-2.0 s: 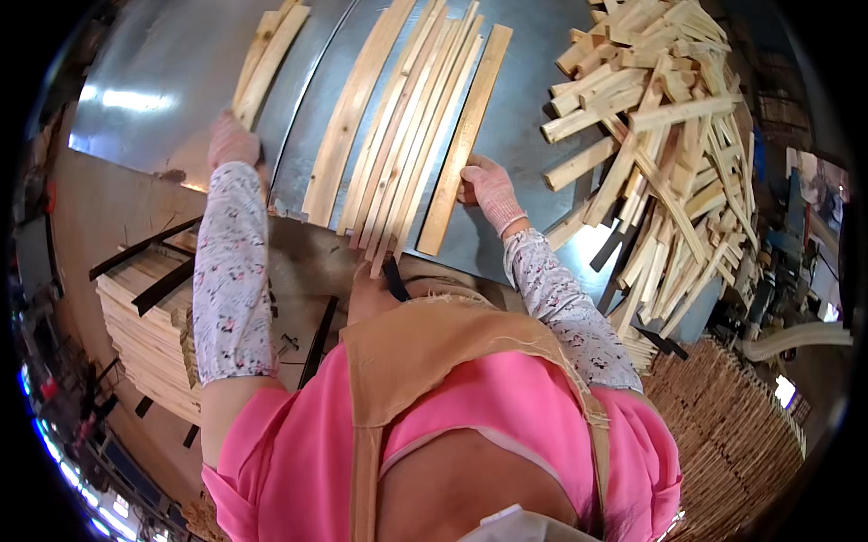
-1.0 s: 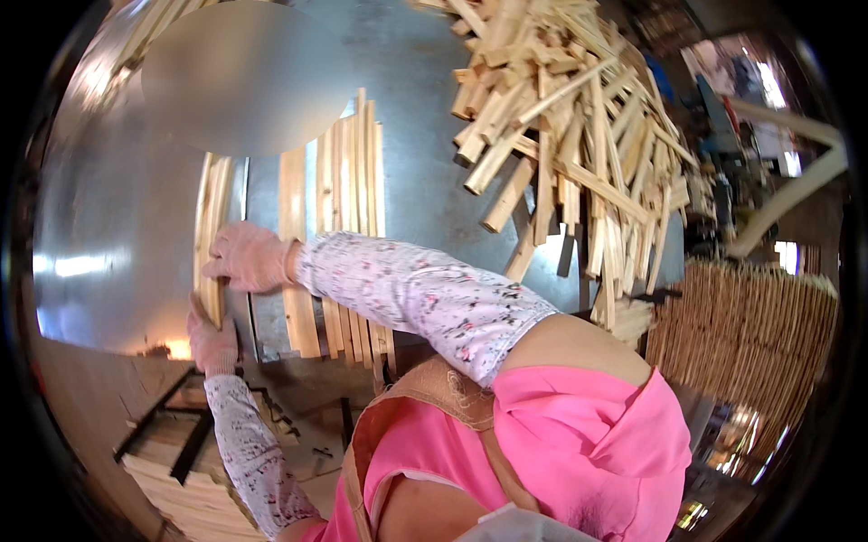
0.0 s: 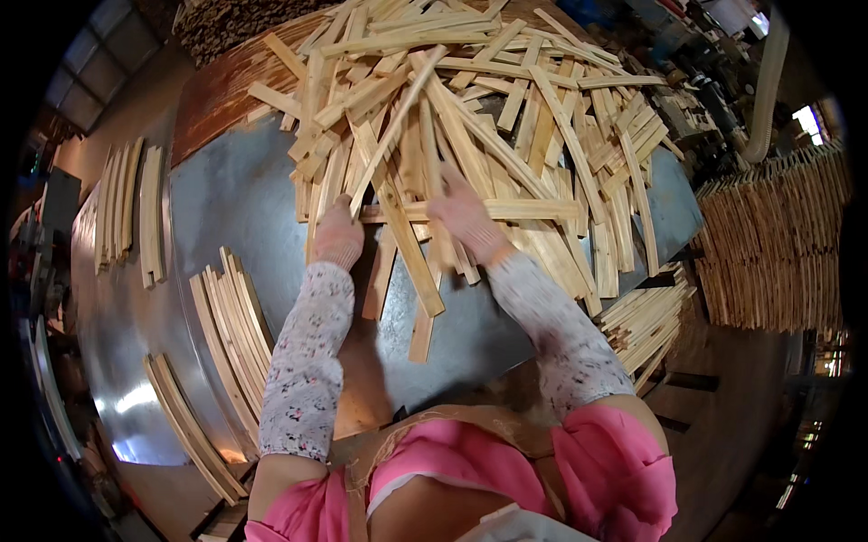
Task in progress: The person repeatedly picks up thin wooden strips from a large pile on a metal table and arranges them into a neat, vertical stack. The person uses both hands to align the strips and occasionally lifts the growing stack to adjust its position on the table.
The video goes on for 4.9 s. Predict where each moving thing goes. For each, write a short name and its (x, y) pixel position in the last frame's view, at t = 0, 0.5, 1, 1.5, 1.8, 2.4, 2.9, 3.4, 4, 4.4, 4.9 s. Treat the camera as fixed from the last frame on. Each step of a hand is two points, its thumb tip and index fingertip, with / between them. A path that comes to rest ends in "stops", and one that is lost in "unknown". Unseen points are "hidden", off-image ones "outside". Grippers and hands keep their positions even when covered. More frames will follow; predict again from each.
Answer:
wide stack of wooden strips: (237, 339) (237, 339) (237, 339) (237, 339) (237, 339) (237, 339) (237, 339) (237, 339) (237, 339) (237, 339) (242, 379)
small bundle of wooden strips: (190, 427) (190, 427) (190, 427) (190, 427) (190, 427) (178, 423) (173, 408) (167, 398) (177, 421) stops
flat wooden strip: (201, 420) (201, 420) (201, 420) (201, 420) (201, 420) (181, 418) hidden hidden hidden hidden hidden
pale wooden strip: (334, 183) (238, 249) (235, 307) (223, 343) (196, 386) (210, 404) (206, 398) (176, 393) hidden hidden hidden
thin wooden strip: (437, 183) (312, 325) (272, 372) (272, 372) (272, 372) hidden hidden hidden hidden hidden hidden
pale wooden strip: hidden hidden hidden hidden hidden hidden hidden (305, 242) (335, 246) (266, 353) hidden
long wooden strip: hidden hidden hidden hidden hidden hidden hidden (382, 253) (430, 233) (369, 316) (244, 393)
left hand: (357, 219)/(346, 200) (276, 360)/(240, 347) (305, 395)/(275, 376) (223, 389)/(219, 388) (216, 415)/(217, 418) (212, 429)/(193, 427) (209, 442)/(187, 435) (200, 438)/(175, 426) (366, 317)/(358, 316) (309, 395)/(269, 388) (222, 392)/(217, 385)
right hand: (433, 203)/(440, 173) (362, 382)/(347, 354) (261, 341)/(261, 326) (253, 323)/(240, 303) (322, 336)/(322, 319) (197, 395)/(200, 362) (189, 392)/(195, 375) (268, 327)/(266, 301) (445, 244)/(438, 217) (456, 323)/(440, 297) (278, 399)/(281, 363)

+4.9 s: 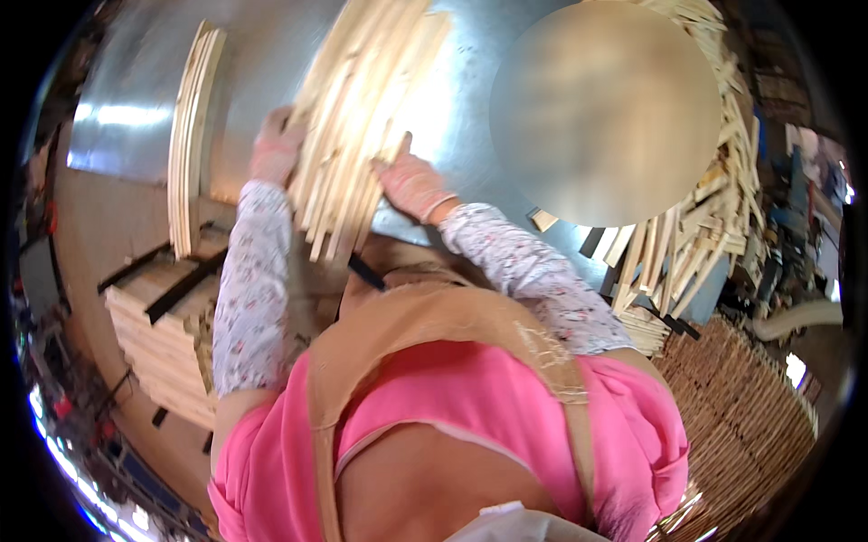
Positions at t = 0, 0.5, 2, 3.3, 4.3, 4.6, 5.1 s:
wide stack of wooden strips: (355, 122) (286, 118) (281, 111) stops
long wooden strip: (396, 135) (318, 114) hidden hidden hidden hidden hidden
thin wooden strip: hidden hidden (390, 106) (339, 92) hidden hidden hidden
flat wooden strip: hidden hidden (508, 40) (529, 90) hidden hidden hidden
flat wooden strip: hidden hidden (566, 134) (559, 126) (245, 130) (211, 110) hidden
left hand: (301, 124)/(289, 114) (246, 153)/(226, 133) (390, 196)/(364, 175) (484, 123)/(485, 123) (264, 128)/(257, 105) (204, 166)/(192, 166) (441, 5)/outside
right hand: (375, 171)/(403, 136) (308, 168)/(333, 132) (557, 153)/(570, 154) (545, 148)/(544, 131) (329, 139)/(312, 107) (363, 63)/(369, 36) (595, 70)/(606, 77)

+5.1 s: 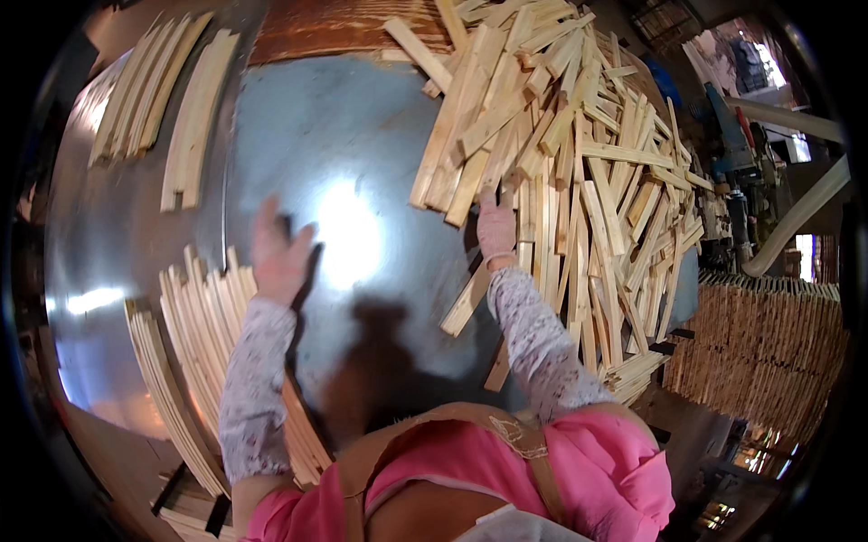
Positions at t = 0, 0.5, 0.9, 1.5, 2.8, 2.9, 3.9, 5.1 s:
pale wooden strip: (445, 122) (443, 139) (350, 308) (294, 368) hidden hidden hidden hidden
thin wooden strip: hidden hidden (454, 306) (335, 358) (304, 355) (293, 357) hidden hidden
flat wooden strip: hidden hidden hidden (439, 273) (448, 258) (441, 258) (322, 379) hidden
flat wooden strip: hidden hidden hidden hidden hidden hidden (442, 298) (368, 342)
tan wooden strip: hidden hidden hidden hidden hidden hidden (458, 318) (380, 345)
left hand: (306, 233)/(273, 201) (457, 187)/(431, 167) (364, 331)/(345, 331) (296, 389)/(277, 374) (356, 407)/(320, 395) (344, 416)/(305, 403) (364, 430)/(333, 411) (398, 417)/(376, 402)
right hand: (485, 196)/(500, 189) (457, 226)/(478, 209) (450, 308)/(473, 279) (313, 342)/(317, 315) (414, 255)/(435, 220) (413, 253)/(436, 221) (399, 365)/(416, 329) (380, 339)/(378, 330)

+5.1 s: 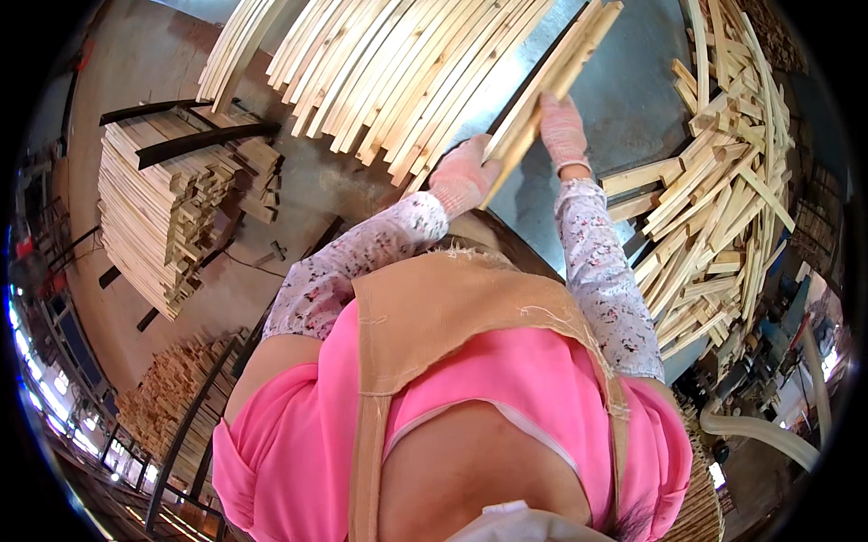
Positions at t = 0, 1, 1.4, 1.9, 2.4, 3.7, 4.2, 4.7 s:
wide stack of wooden strips: (407, 68) (407, 68) (407, 68) (379, 43) (403, 5) outside (493, 106) (464, 82)
small bundle of wooden strips: (237, 43) (237, 43) (254, 10) outside stops
flat wooden strip: (540, 88) (452, 22) (284, 5) (262, 19) (262, 19) hidden hidden hidden
tan wooden strip: (556, 95) (497, 123) (525, 98) (508, 103) (511, 87) hidden hidden hidden
left hand: (494, 164)/(480, 140) (409, 16)/outside (280, 23)/(258, 20) (323, 4)/outside outside outside (383, 50)/(386, 20) (365, 37)/(365, 27)
right hand: (541, 101)/(540, 98) (523, 32)/outside (518, 91)/(567, 86) (517, 84)/(522, 77) (499, 50)/(525, 49) (706, 87)/(697, 62) (570, 143)/(589, 122) (539, 130)/(545, 120)

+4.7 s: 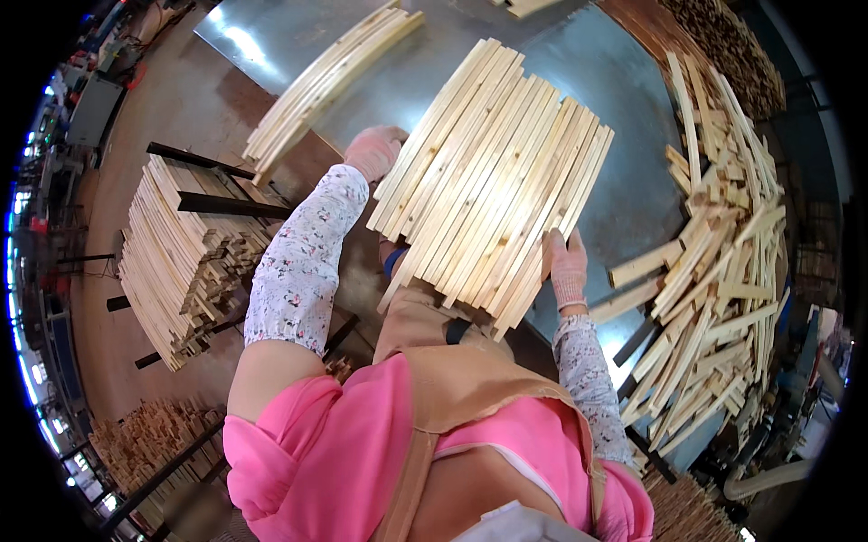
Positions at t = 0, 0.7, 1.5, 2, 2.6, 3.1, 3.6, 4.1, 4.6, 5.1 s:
wide stack of wooden strips: (491, 187) (368, 68) (345, 55) (337, 59) (346, 44) stops
small bundle of wooden strips: (325, 81) (317, 29) (144, 229) (169, 230) hidden hidden hidden hidden hidden hidden
bunch of loose wooden strips: hidden hidden hidden hidden (706, 239) (690, 257) (694, 244) (670, 216) (644, 215) (567, 168)
long wooden strip: hidden hidden hidden hidden hidden (707, 284) (686, 232) (671, 206) (605, 182) (454, 85)
left hand: (403, 141)/(402, 132) (301, 62)/(283, 44) (156, 225)/(136, 241) (181, 202)/(162, 222) (453, 103)/(450, 68) (664, 238)/(654, 212) (666, 232)/(650, 202) (596, 251)/(595, 209) (530, 190)/(531, 162) (421, 116)/(428, 129)
right hand: (553, 230)/(557, 221) (421, 126)/(441, 123) (391, 90)/(413, 85) (376, 88)/(398, 84) (642, 257)/(667, 276) (700, 303)/(705, 315) (671, 250)/(683, 266) (613, 248)/(623, 248) (677, 305)/(694, 298) (623, 117)/(615, 133)

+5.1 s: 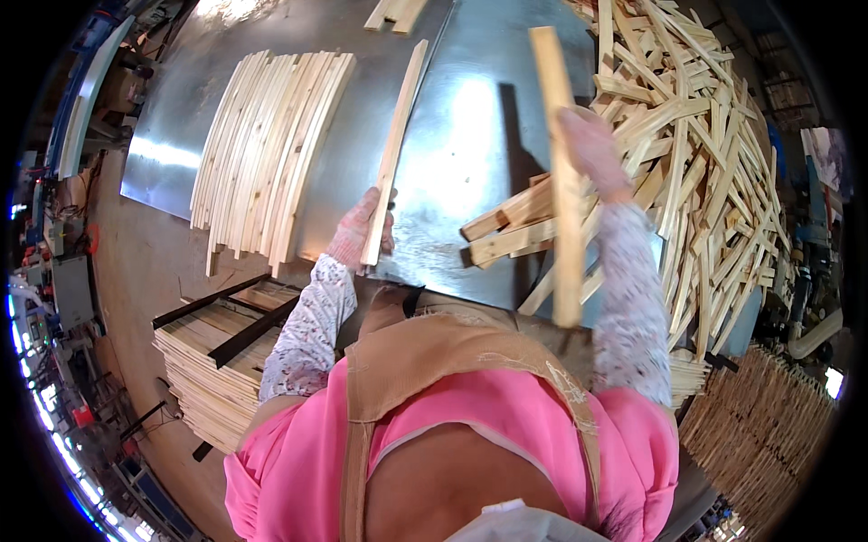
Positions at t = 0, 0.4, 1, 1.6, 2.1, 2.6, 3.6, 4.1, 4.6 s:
bunch of loose wooden strips: (529, 217) (529, 217) (589, 209) (562, 212) (590, 199) stops
long wooden strip: (395, 146) (319, 144) hidden hidden hidden hidden hidden hidden hidden
flat wooden strip: (564, 176) (333, 148) hidden hidden hidden hidden hidden hidden hidden
long wooden strip: hidden hidden (627, 144) (461, 139) (444, 156) (361, 145) (332, 164) stops
long tan wooden strip: hidden hidden hidden (460, 192) (445, 202) (399, 187) (399, 187) (387, 178) (362, 169)
few thin wooden strips: hidden hidden hidden hidden (490, 142) (492, 164) (455, 125) (441, 171) (410, 169)
left hand: (379, 195)/(390, 195) (323, 235)/(304, 204) (564, 198)/(549, 170) (431, 219)/(438, 213) (436, 199)/(455, 204) (355, 220)/(345, 206) (369, 247)/(358, 222) (396, 249)/(374, 215) (386, 257)/(356, 229)
right hand: (569, 110)/(565, 122) (333, 159)/(339, 157) (569, 269)/(598, 266) (648, 181)/(673, 181) (459, 186)/(465, 178) (470, 227)/(481, 206) (442, 178)/(485, 141) (427, 224)/(440, 205) (400, 231)/(404, 223)

